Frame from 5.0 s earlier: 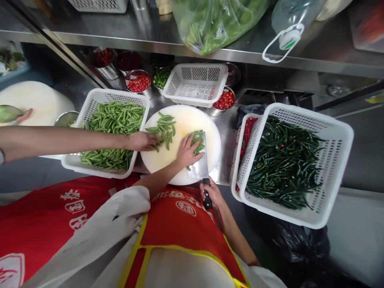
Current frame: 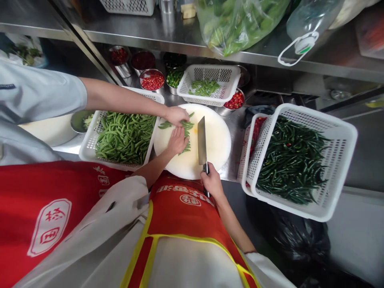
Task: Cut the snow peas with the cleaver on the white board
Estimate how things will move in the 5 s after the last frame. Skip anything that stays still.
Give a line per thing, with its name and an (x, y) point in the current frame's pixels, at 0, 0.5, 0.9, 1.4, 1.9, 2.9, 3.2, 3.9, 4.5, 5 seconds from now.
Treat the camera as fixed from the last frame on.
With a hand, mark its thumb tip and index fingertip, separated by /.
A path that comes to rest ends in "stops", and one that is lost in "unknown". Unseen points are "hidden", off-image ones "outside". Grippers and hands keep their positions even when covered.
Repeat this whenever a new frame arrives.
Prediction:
steel cleaver with black handle: (203, 147) (199, 146) (201, 145) (201, 144) (197, 140) (192, 141) (194, 136) (187, 127) (188, 125) (187, 138)
left hand: (187, 138)/(182, 128) (182, 134)/(181, 124) (185, 128)/(182, 126) (184, 126)/(184, 121) (183, 123)/(182, 119) (181, 123)/(185, 122) (182, 122)/(184, 123) (183, 126)/(184, 126) (182, 142)/(181, 143) (182, 145)/(181, 147)
right hand: (203, 174)/(201, 166) (202, 172)/(200, 163) (202, 171)/(200, 164) (202, 170)/(200, 162) (197, 164)/(197, 154) (189, 164)/(192, 155) (189, 163)/(192, 155) (186, 147)/(186, 146) (185, 146)/(186, 145) (187, 163)/(187, 162)

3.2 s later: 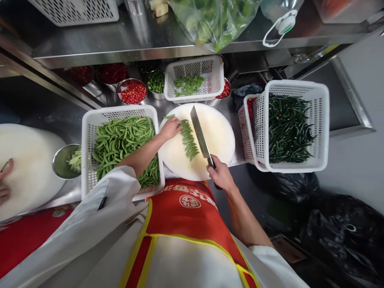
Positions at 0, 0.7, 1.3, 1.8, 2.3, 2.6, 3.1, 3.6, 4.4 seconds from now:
steel cleaver with black handle: (202, 138) (191, 131) (190, 129) (196, 143) (196, 148) (212, 152) (206, 164) (196, 156) (228, 91)
bunch of snow peas: (189, 140) (190, 146) (187, 141) (187, 141) (187, 138) (190, 143) (192, 143) (195, 140) (192, 82)
left hand: (181, 127)/(183, 127) (184, 131)/(184, 131) (189, 147)/(189, 148) (190, 150)/(189, 152) (190, 150)/(189, 153) (190, 134)/(190, 131) (201, 147)/(195, 136) (201, 140)/(198, 133) (194, 68)/(194, 74)
right hand: (208, 166)/(205, 157) (198, 152)/(198, 151) (196, 150)/(196, 149) (205, 167)/(205, 166) (203, 171)/(202, 169) (213, 178)/(216, 180) (204, 188)/(208, 189) (197, 181)/(201, 178) (231, 115)/(235, 113)

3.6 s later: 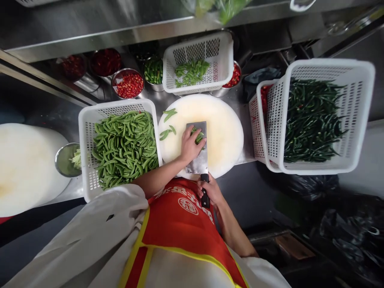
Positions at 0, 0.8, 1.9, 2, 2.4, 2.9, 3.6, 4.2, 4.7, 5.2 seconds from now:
steel cleaver with black handle: (199, 154) (238, 78) (230, 141) (230, 142) (230, 143) (229, 145) stops
bunch of snow peas: (197, 136) (195, 67) (191, 72) stops
few whole snow pea pods: (168, 125) hidden (197, 137) (197, 136) (198, 135) (201, 130) stops
handful of whole snow peas: hidden hidden hidden hidden hidden hidden hidden (125, 137) (142, 121) (191, 110)
left hand: (205, 137)/(201, 129) (197, 50)/(197, 57) (193, 133)/(192, 132) (196, 145)/(193, 144) (196, 146)/(197, 144) (194, 133)/(194, 131) (153, 134)/(139, 126) (133, 140)/(128, 135) (149, 120)/(143, 113) (195, 116)/(192, 105)
right hand: (198, 182)/(203, 178) (240, 108)/(245, 105) (240, 168)/(242, 165) (240, 169)/(242, 166) (239, 171)/(241, 168) (236, 170)/(240, 169) (227, 171)/(231, 169) stops

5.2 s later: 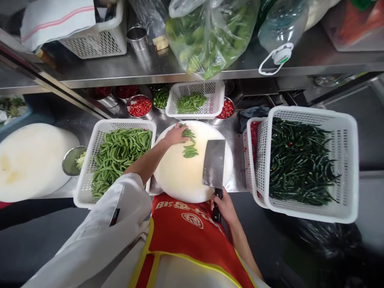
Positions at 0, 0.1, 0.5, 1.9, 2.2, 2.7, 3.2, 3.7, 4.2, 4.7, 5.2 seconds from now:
steel cleaver with black handle: (215, 170) (215, 170) (215, 169) (205, 153) (204, 156) (210, 161) (211, 166) (224, 166) (219, 165) (223, 162) (224, 162)
few whole snow pea pods: (190, 151) (190, 151) (190, 151) (190, 151) (190, 151) (190, 151) (193, 154) (205, 150) (203, 150) (205, 151) (206, 150)
handful of whole snow peas: (187, 134) (187, 134) (180, 141) (183, 138) (182, 139) (180, 139) (177, 142) (175, 145) stops
left hand: (190, 139)/(189, 129) (188, 140)/(187, 128) (174, 154)/(173, 142) (186, 148)/(186, 144) (187, 145)/(189, 139) (191, 144)/(193, 137) (196, 143)/(194, 136) (204, 152)/(208, 148) (197, 153)/(199, 150) (203, 155)/(203, 148) (208, 154)/(203, 150)
right hand: (211, 196)/(216, 194) (212, 196)/(216, 194) (212, 196)/(217, 193) (214, 179)/(211, 170) (214, 184)/(210, 174) (216, 190)/(213, 181) (215, 198)/(214, 190) (227, 196)/(226, 190) (229, 194)/(223, 182) (233, 192)/(228, 182) (234, 191)/(229, 182)

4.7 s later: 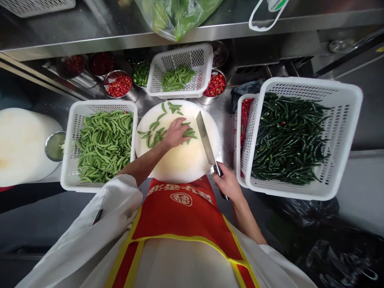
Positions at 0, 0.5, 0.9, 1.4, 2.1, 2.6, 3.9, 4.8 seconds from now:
steel cleaver with black handle: (207, 145) (208, 145) (211, 148) (207, 149) (208, 149) (210, 150) (208, 151) (198, 144)
few whole snow pea pods: (190, 134) (191, 133) (196, 138) (193, 139) (192, 139) (193, 140) (195, 142) (197, 142)
left hand: (189, 138)/(188, 130) (194, 137)/(189, 133) (194, 144)/(196, 138) (184, 140)/(185, 136) (172, 157)/(175, 154) (196, 159)/(196, 154) (192, 151)/(189, 143) (193, 147)/(192, 146)
right hand: (214, 174)/(211, 165) (216, 173)/(213, 165) (218, 177)/(216, 168) (215, 180)/(212, 171) (215, 179)/(212, 169) (216, 180)/(214, 171) (215, 182)/(213, 175) (203, 170)/(202, 169)

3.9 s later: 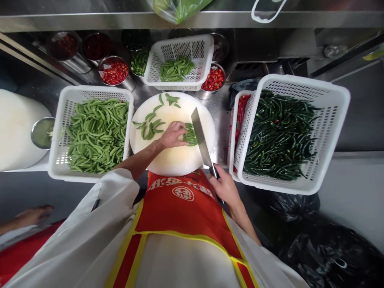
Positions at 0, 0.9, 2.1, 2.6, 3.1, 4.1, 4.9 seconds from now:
steel cleaver with black handle: (203, 144) (194, 138) (192, 100) (197, 147) stops
few whole snow pea pods: (190, 135) (192, 136) (184, 64) hidden hidden hidden hidden
left hand: (187, 144)/(185, 137) (189, 140)/(187, 140) (196, 56)/(195, 55) (176, 107)/(178, 100) (179, 127)/(183, 125) (171, 100)/(170, 95) (153, 109)/(155, 110)
right hand: (209, 174)/(207, 168) (197, 163)/(196, 162) (186, 133)/(192, 131) (191, 172)/(195, 174) (196, 174)/(199, 175) (194, 172)/(198, 172) (194, 172)/(198, 172)

